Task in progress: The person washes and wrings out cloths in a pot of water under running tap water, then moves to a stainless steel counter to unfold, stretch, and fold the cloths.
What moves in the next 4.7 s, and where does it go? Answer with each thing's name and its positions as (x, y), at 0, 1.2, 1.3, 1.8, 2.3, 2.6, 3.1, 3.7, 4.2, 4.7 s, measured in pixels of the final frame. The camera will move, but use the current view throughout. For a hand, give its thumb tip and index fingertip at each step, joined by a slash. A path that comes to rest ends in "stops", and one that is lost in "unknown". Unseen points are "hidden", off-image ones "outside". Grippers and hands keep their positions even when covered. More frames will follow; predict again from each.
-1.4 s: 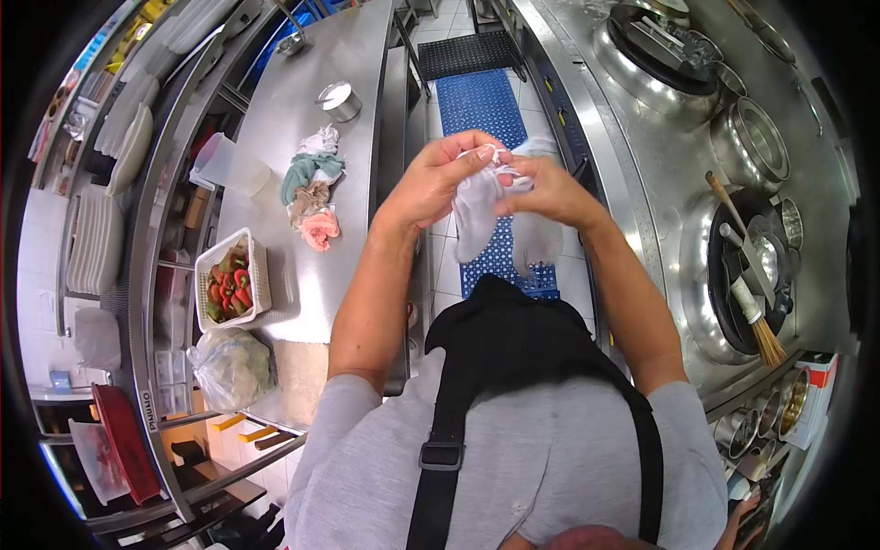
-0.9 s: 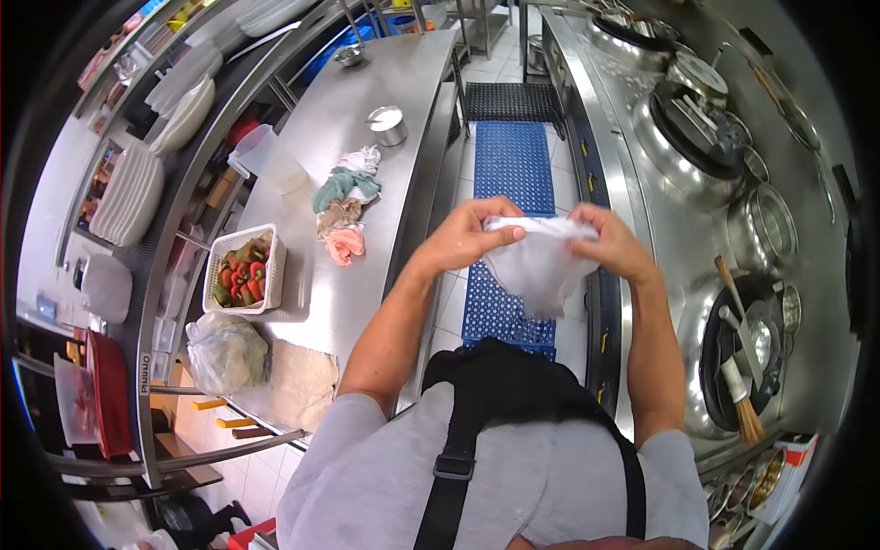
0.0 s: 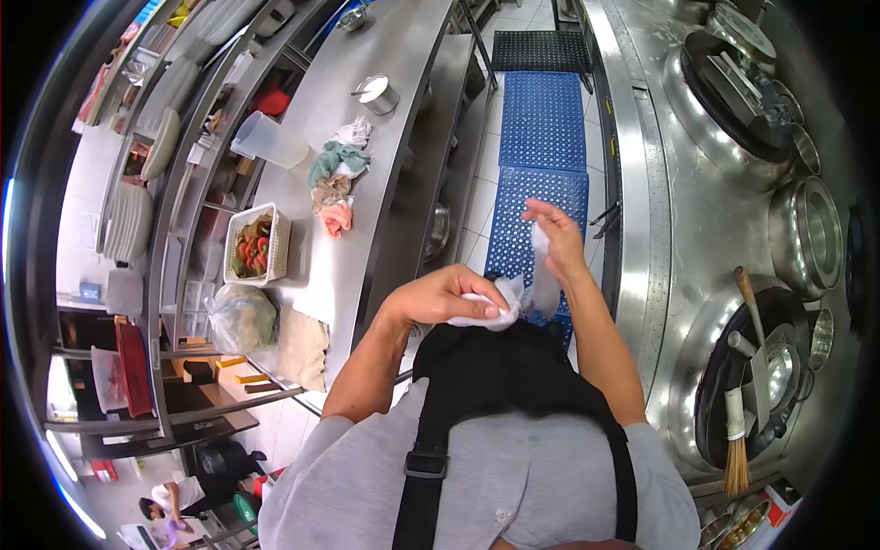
white cloth with red print: (498, 302) (474, 4) outside outside outside outside outside outside outside outside
white cloth with red print: (545, 275) hidden hidden outside outside outside outside outside (402, 37) outside
left hand: (496, 308)/(504, 306) outside outside outside (335, 2)/(331, 7) outside outside outside (363, 55)/(359, 58) (374, 8)/(370, 9)
right hand: (538, 216)/(529, 205) outside outside outside outside outside outside outside (380, 22)/(380, 23) outside

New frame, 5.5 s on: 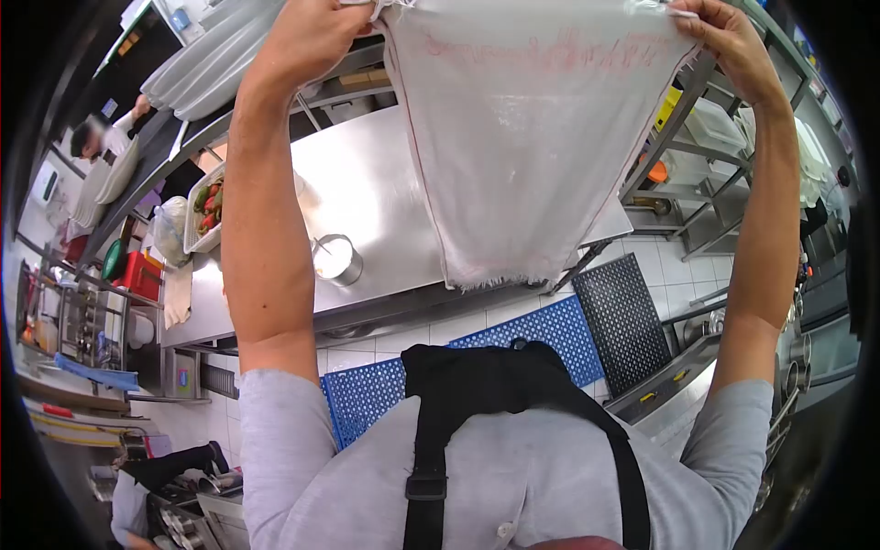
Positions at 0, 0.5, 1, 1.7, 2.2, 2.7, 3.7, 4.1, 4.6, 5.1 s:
white cloth with red print: (523, 144) (536, 106) (555, 73) (546, 67) (521, 61) (520, 70) (533, 69) (542, 67) (572, 85) (622, 185)
white cloth with red print: (523, 140) (537, 103) (555, 70) (546, 64) (522, 56) (521, 66) (532, 65) (542, 63) (579, 81) (653, 191)
left hand: outside/(393, 4) outside outside outside outside outside outside outside outside (728, 63)/(684, 44)
right hand: (677, 18)/(674, 12) outside unknown

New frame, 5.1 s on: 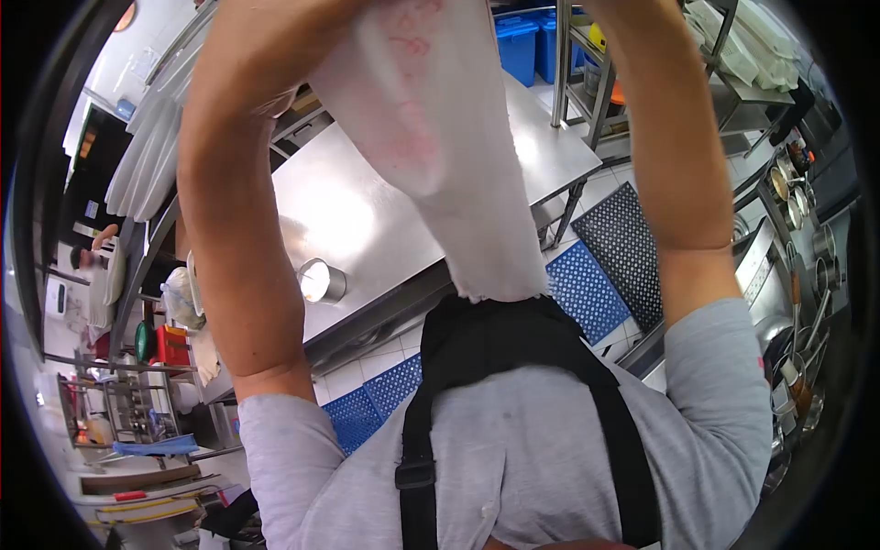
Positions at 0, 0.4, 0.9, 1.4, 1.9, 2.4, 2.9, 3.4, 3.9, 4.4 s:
white cloth with red print: (447, 151) (415, 112) (423, 222) (418, 168) (442, 170) (427, 178) (430, 175) stops
white cloth with red print: (447, 151) (415, 112) (423, 222) (418, 168) (442, 168) (425, 174) stops
left hand: outside outside (282, 202)/(288, 191) (281, 188)/(287, 183) (374, 205)/(358, 189) (364, 239)/(363, 237) (357, 233)/(356, 230) (353, 233)/(354, 230) (350, 237)/(349, 232) (348, 239)/(348, 234)
right hand: outside (536, 203)/(513, 179) (592, 218)/(598, 216) (563, 92)/(560, 89) (512, 149)/(509, 127) (547, 172)/(546, 168) (547, 172)/(549, 171) (547, 176)/(547, 176) (538, 176)/(538, 174) (540, 180)/(539, 177)

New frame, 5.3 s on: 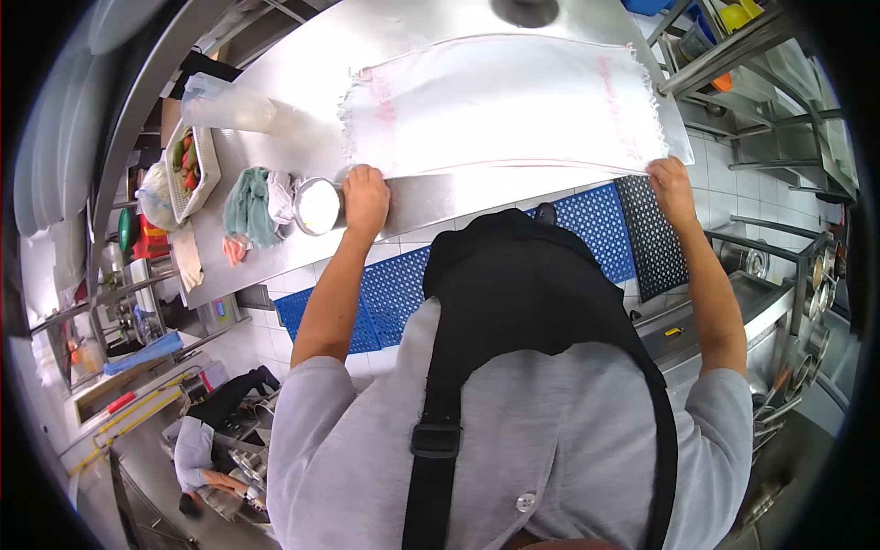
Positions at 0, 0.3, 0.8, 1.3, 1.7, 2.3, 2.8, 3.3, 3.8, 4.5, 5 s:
white cloth with red print: (499, 104) (507, 110) (499, 80) (513, 79) (512, 71) (506, 62) (515, 113) (508, 125) (506, 127) (509, 127) (517, 129)
white cloth with red print: (499, 103) (507, 107) (499, 80) (513, 79) (512, 71) (506, 62) (516, 110) (508, 122) (506, 124) (509, 126) (517, 129)
left hand: (381, 182)/(378, 178) (378, 187)/(374, 178) (346, 93)/(351, 94) (345, 67)/(343, 70) (364, 98)/(358, 83) (327, 89)/(323, 90) (320, 83)/(319, 76) (382, 149)/(384, 137) (379, 135)/(378, 131) (364, 165)/(365, 162) (353, 162)/(362, 154)
right hand: (654, 176)/(651, 168) (672, 174)/(670, 167) (642, 56)/(642, 57) (622, 35)/(624, 37) (632, 64)/(632, 51) (673, 71)/(671, 66) (695, 94)/(692, 87) (631, 153)/(629, 144) (637, 143)/(634, 135) (650, 177)/(646, 167) (670, 169)/(663, 154)

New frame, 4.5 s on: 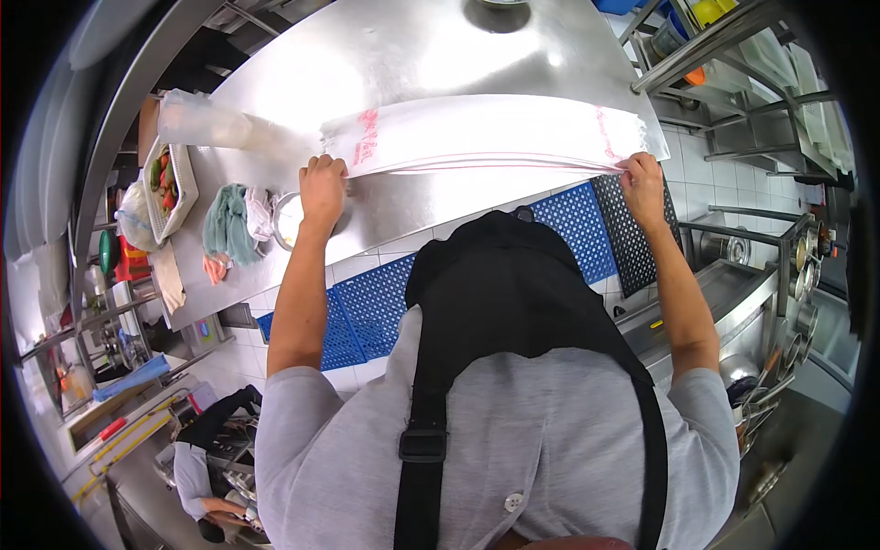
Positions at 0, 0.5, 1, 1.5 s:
white cloth with red print: (484, 133) (492, 135) (503, 134) (551, 212)
white cloth with red print: (484, 132) (492, 135) (503, 134) (551, 212)
left hand: (341, 178)/(342, 175) (330, 175)/(339, 167) (343, 136)/(336, 134) (366, 79)/(354, 73)
right hand: (627, 174)/(622, 165) (646, 165)/(638, 151) (645, 127)/(646, 116) (676, 374)/(682, 373)

